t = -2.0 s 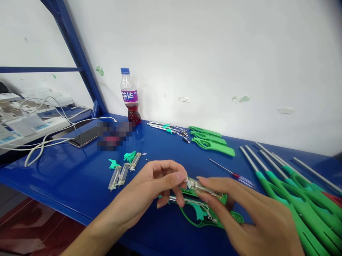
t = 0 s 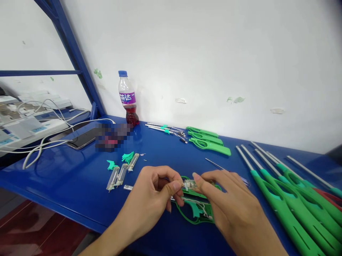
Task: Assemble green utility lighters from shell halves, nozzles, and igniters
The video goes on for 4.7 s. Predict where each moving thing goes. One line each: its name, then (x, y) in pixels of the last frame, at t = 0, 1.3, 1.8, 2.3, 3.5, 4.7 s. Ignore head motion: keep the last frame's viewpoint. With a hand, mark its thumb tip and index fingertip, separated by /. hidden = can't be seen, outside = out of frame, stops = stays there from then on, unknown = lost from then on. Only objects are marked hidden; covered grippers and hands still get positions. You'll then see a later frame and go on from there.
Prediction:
clear lighter fuel cartridge: (193, 186) (211, 175) (220, 200) (226, 211) (213, 209) (221, 199)
green shell half with metal nozzle and trigger: (204, 213) (204, 213) (205, 212) (205, 213) (205, 213) (211, 216)
left hand: (191, 184)/(184, 193) (186, 181)/(191, 190) (177, 198)/(185, 207) (176, 195)/(185, 200) (174, 196)/(184, 206) (199, 194)/(209, 196)
right hand: (211, 185)/(192, 182) (214, 178)/(209, 182) (211, 199)/(218, 209) (224, 197)/(223, 211) (218, 207)/(219, 216) (220, 192)/(221, 206)

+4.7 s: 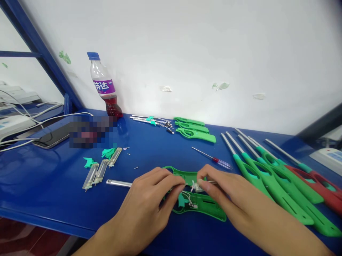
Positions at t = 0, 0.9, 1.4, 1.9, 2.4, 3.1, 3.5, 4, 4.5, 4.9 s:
left hand: (180, 184)/(189, 184) (181, 186)/(190, 187) (180, 184)/(190, 186) (180, 186)/(191, 187) (179, 187)/(189, 188) (178, 188)/(187, 191) stops
right hand: (201, 179)/(202, 193) (198, 181)/(198, 193) (198, 182)/(199, 194) (197, 180)/(198, 191) (194, 185)/(195, 193) (194, 188)/(197, 194) (192, 190)/(198, 196) (192, 192)/(197, 197) (195, 188)/(202, 194) (196, 188)/(200, 193)

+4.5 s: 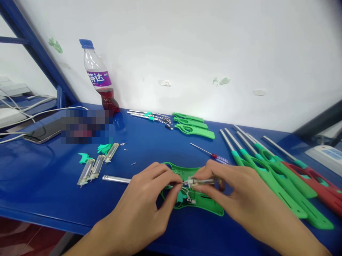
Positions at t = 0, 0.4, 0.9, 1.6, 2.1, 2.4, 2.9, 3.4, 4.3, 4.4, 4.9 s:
clear lighter fuel cartridge: (205, 182) (204, 183) (203, 184) (202, 186) (202, 187) (204, 183) (204, 182) (205, 179) (205, 181) (206, 184) (209, 189)
left hand: (178, 182)/(185, 188) (177, 182)/(185, 188) (177, 184)/(185, 191) (178, 185)/(185, 191) (177, 185)/(186, 191) (179, 183)/(186, 187) (177, 180)/(186, 181) (177, 180)/(188, 177) (172, 183)/(187, 178) (169, 184)/(182, 178) (169, 188)/(177, 190)
right hand: (194, 184)/(201, 190) (194, 184)/(198, 189) (193, 187)/(197, 193) (193, 189)/(197, 194) (192, 189)/(197, 194) (192, 185)/(194, 187) (194, 179)/(194, 186) (196, 176)/(194, 182) (193, 179)/(195, 187) (194, 183)/(196, 187) (200, 191)/(200, 191)

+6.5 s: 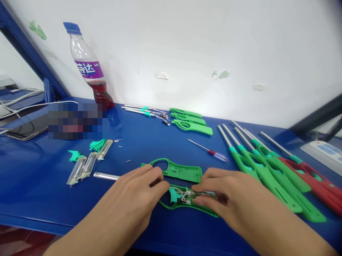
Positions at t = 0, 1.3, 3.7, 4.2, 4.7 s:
empty green shell half: (175, 171) (176, 169) (183, 197) stops
left hand: (148, 189)/(164, 202) (143, 172)/(150, 178) unknown
right hand: (198, 196)/(194, 202) (197, 178)/(187, 166) (203, 207)/(192, 194) (200, 203)/(193, 199) (198, 200)/(186, 190)

